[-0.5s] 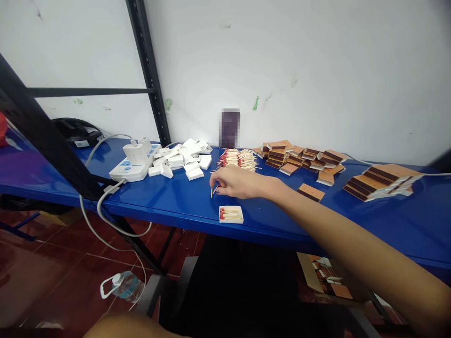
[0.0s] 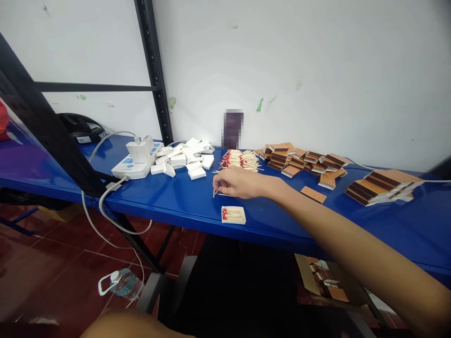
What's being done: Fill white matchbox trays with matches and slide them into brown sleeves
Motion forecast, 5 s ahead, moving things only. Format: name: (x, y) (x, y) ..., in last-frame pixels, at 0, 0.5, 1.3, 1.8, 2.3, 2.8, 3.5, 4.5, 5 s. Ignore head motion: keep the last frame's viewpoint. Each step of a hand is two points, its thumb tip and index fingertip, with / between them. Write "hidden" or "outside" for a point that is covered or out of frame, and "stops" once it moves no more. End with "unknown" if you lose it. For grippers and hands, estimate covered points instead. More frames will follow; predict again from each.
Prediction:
red-tipped match: hidden (225, 194) (223, 192) (230, 203) hidden hidden hidden hidden hidden
red-tipped match: hidden hidden hidden hidden hidden hidden (234, 190) (238, 194) (232, 207)
right hand: (223, 190)/(218, 193) (221, 185)/(219, 187) (225, 193)/(226, 194) (234, 204)/(236, 207) (246, 190)/(241, 191) (243, 189)/(243, 192) (243, 189)/(244, 192) (242, 192)/(246, 197) (236, 206)/(238, 208)

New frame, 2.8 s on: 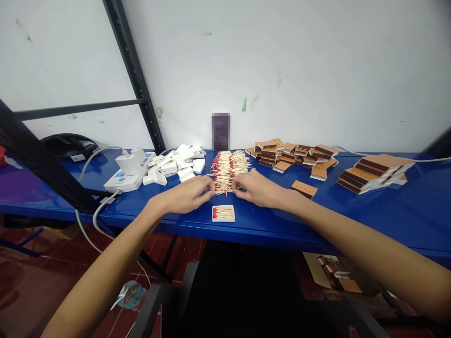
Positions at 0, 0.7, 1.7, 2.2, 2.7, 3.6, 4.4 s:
red-tipped match: hidden (226, 193) (229, 197) (223, 210) hidden hidden hidden
left hand: (217, 194)/(212, 199) (213, 203)/(213, 207) (197, 197)/(188, 210) (198, 194)/(206, 204) (198, 207)/(211, 200) (209, 201)/(215, 194) (211, 203)/(218, 193)
right hand: (234, 190)/(235, 194) (235, 191)/(235, 193) (233, 194)/(238, 199) (226, 209)/(229, 211) (230, 222)/(221, 217) (232, 193)/(231, 194) (236, 194)/(238, 196)

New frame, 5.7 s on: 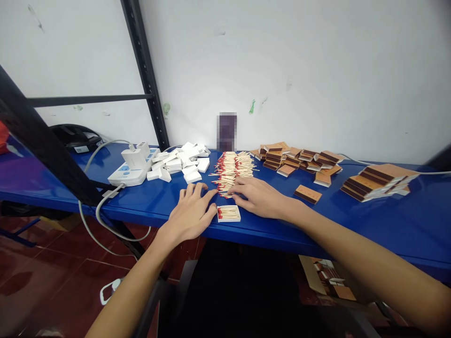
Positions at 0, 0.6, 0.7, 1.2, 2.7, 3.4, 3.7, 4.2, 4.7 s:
brown matchbox sleeve: (308, 194) (308, 194) (308, 194) (308, 194) (308, 194) (308, 194) (308, 194) (308, 194) (272, 200)
small bunch of matches: (227, 195) (229, 196) (229, 196) (229, 197) (229, 208) (229, 209) (230, 209) hidden hidden
left hand: (214, 202)/(219, 191) (215, 203)/(223, 194) (216, 202)/(223, 193) (218, 205)/(222, 196) (222, 219)/(221, 215) (222, 219)/(221, 213) (222, 220)/(222, 214) (221, 217)/(223, 213) (219, 217)/(230, 212)
right hand: (234, 196)/(228, 195) (233, 196)/(230, 196) (234, 197)/(233, 198) (239, 200)/(240, 203) (235, 212)/(235, 212) (238, 213)/(240, 216) (239, 212)/(241, 215) (300, 198)/(298, 185) (267, 209)/(261, 192)

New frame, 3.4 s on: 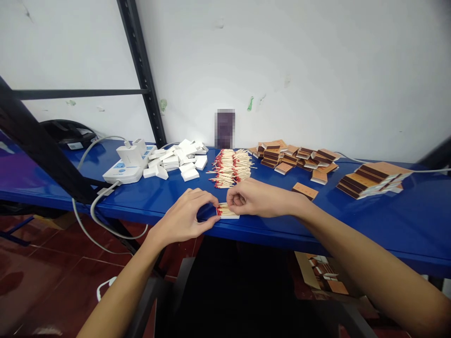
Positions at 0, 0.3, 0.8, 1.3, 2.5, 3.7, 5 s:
brown matchbox sleeve: (305, 191) (305, 191) (305, 191) (269, 197) (247, 212) (228, 209) (356, 172)
left hand: (218, 216)/(218, 210) (219, 217)/(219, 212) (217, 215)/(220, 211) (216, 215)/(227, 210) (215, 213)/(220, 201) (218, 213)/(218, 196) (214, 205)/(213, 198)
right hand: (235, 211)/(236, 214) (236, 209)/(238, 212) (297, 196)/(294, 183) (264, 207)/(258, 190) (240, 225)/(234, 208) (222, 222)/(212, 208) (349, 175)/(351, 172)

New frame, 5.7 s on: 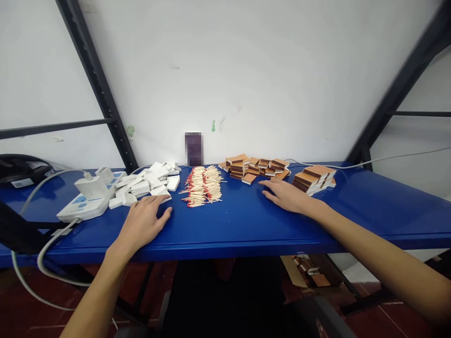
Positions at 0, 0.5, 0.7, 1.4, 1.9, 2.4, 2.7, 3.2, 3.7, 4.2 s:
white matchbox tray: (161, 192) (181, 220) (189, 224) (190, 228) (190, 229) (190, 229) (192, 232) stops
brown matchbox sleeve: (275, 181) (256, 193) stops
red-tipped match: hidden hidden hidden (196, 210) (202, 215) (199, 210) (192, 231) (193, 231) hidden hidden
left hand: (171, 206)/(170, 197) (180, 224)/(190, 219) (188, 229)/(197, 227) (194, 233)/(199, 231) (195, 236)/(192, 225) (199, 236)/(191, 226) (199, 242)/(192, 230) (196, 240)/(195, 227) (195, 241)/(196, 227) (197, 244)/(197, 229)
right hand: (263, 192)/(258, 185) (221, 209)/(219, 209) (202, 207)/(202, 207) (201, 209)/(200, 211) (209, 217)/(210, 218) (205, 215)/(208, 216) (199, 226)/(200, 227) (204, 211)/(204, 213) (200, 203)/(204, 211) (204, 209)/(204, 213)

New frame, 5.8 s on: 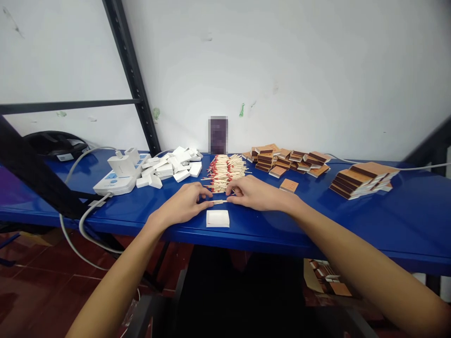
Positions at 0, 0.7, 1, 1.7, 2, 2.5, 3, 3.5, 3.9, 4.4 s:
red-tipped match: (221, 201) (224, 199) (217, 220) (217, 221) (216, 222) hidden hidden hidden hidden hidden
red-tipped match: (215, 203) (209, 201) (207, 201) (201, 202) (201, 201) (219, 217) hidden hidden hidden hidden
red-tipped match: hidden hidden hidden hidden hidden hidden (233, 190) (237, 193) (234, 202) (225, 198)
left hand: (215, 202)/(214, 198) (206, 203)/(201, 207) (201, 201)/(197, 204) (190, 206)/(190, 207) (191, 207)/(190, 207) (213, 218)/(214, 217) (221, 192)/(212, 195) (215, 191)/(213, 194) (211, 193)/(211, 196) (215, 187)/(214, 191)
right hand: (228, 201)/(228, 201) (234, 203)/(237, 206) (228, 221)/(228, 224) (214, 221)/(216, 223) (223, 203)/(228, 210) (243, 195)/(240, 195) (236, 192)/(237, 197) (242, 194)/(241, 197) (242, 201)/(246, 205) (233, 201)/(236, 203)

